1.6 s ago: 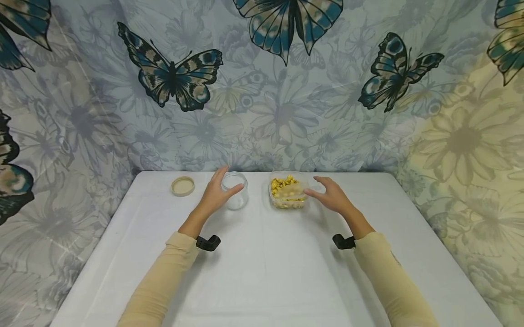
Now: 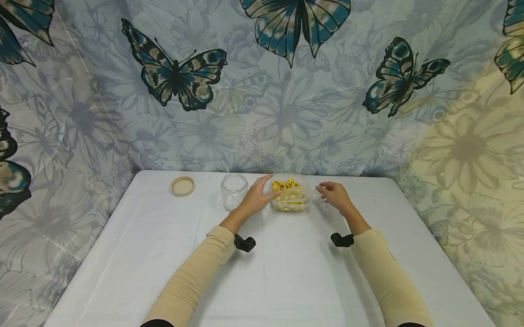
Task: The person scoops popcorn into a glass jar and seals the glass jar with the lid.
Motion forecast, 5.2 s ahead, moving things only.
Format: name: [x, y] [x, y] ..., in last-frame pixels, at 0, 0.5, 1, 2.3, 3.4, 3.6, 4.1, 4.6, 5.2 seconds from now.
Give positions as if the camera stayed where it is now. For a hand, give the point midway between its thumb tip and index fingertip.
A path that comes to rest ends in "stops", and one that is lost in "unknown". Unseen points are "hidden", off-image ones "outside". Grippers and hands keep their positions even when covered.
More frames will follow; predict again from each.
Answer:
left hand: [283, 183] [282, 190] stops

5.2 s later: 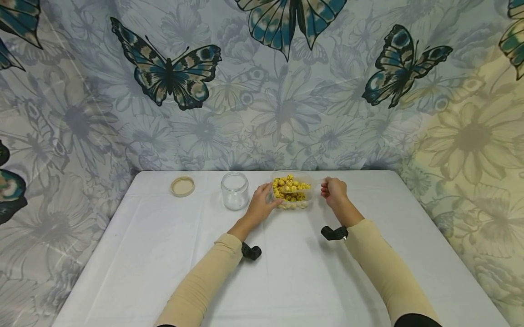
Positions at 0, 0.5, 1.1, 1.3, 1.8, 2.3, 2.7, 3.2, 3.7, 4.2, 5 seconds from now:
clear plastic scoop: [302, 186] [302, 186] [302, 185] [302, 185] [301, 182] [301, 171] [296, 169] [290, 166] [280, 165] [271, 167] [264, 170]
left hand: [284, 191] [284, 190] [285, 192] [285, 192] [284, 191] [283, 181] [281, 176] [268, 175] [256, 170] [242, 173] [239, 184]
right hand: [334, 178] [334, 178] [333, 177] [332, 176] [331, 173] [334, 163] [329, 161] [323, 158] [312, 158] [301, 158] [294, 160]

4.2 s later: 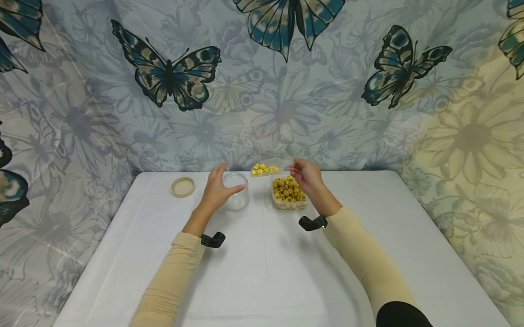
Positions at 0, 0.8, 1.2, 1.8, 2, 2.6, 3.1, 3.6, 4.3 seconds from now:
clear plastic scoop: [270, 167] [263, 171] [261, 171] [257, 166] stops
left hand: [242, 174] [239, 185] stops
right hand: [300, 158] [293, 161] [290, 159] [281, 147] [279, 147] [283, 148] [282, 149] [284, 150] [289, 150]

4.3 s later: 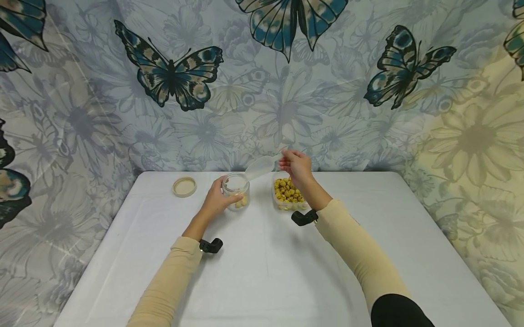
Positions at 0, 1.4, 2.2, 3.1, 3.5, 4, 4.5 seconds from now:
clear plastic scoop: [261, 166] [272, 163] [285, 163] [301, 166] [309, 169] [313, 172] [315, 176]
left hand: [241, 186] [239, 181] [248, 175] [267, 176] [277, 181] [284, 188] [285, 192]
right hand: [290, 150] [304, 150] [317, 151] [333, 155] [340, 158] stops

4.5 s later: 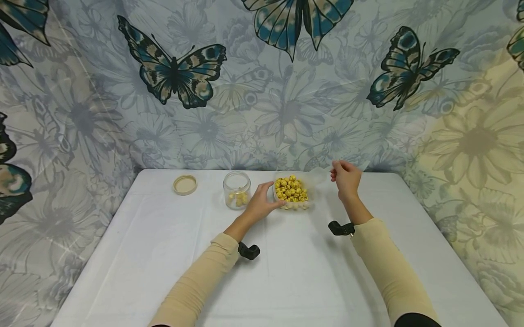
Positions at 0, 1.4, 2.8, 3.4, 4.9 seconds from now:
clear plastic scoop: [316, 176] [304, 184] [299, 188] stops
right hand: [341, 160] [327, 165] [320, 179] [322, 184] [324, 185]

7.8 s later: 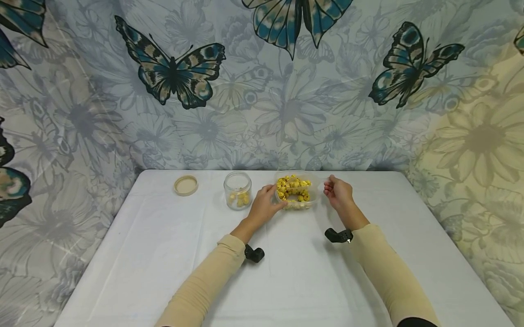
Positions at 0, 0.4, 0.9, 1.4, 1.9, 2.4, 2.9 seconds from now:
clear plastic scoop: [305, 183] [306, 183] [307, 183] [305, 182] [303, 180] [299, 175] [292, 170]
left hand: [290, 193] [290, 193] [290, 193] [289, 194] [286, 191] [286, 182] [280, 174]
right hand: [337, 177] [339, 176] [339, 176] [339, 174] [336, 171] [331, 165] [325, 161]

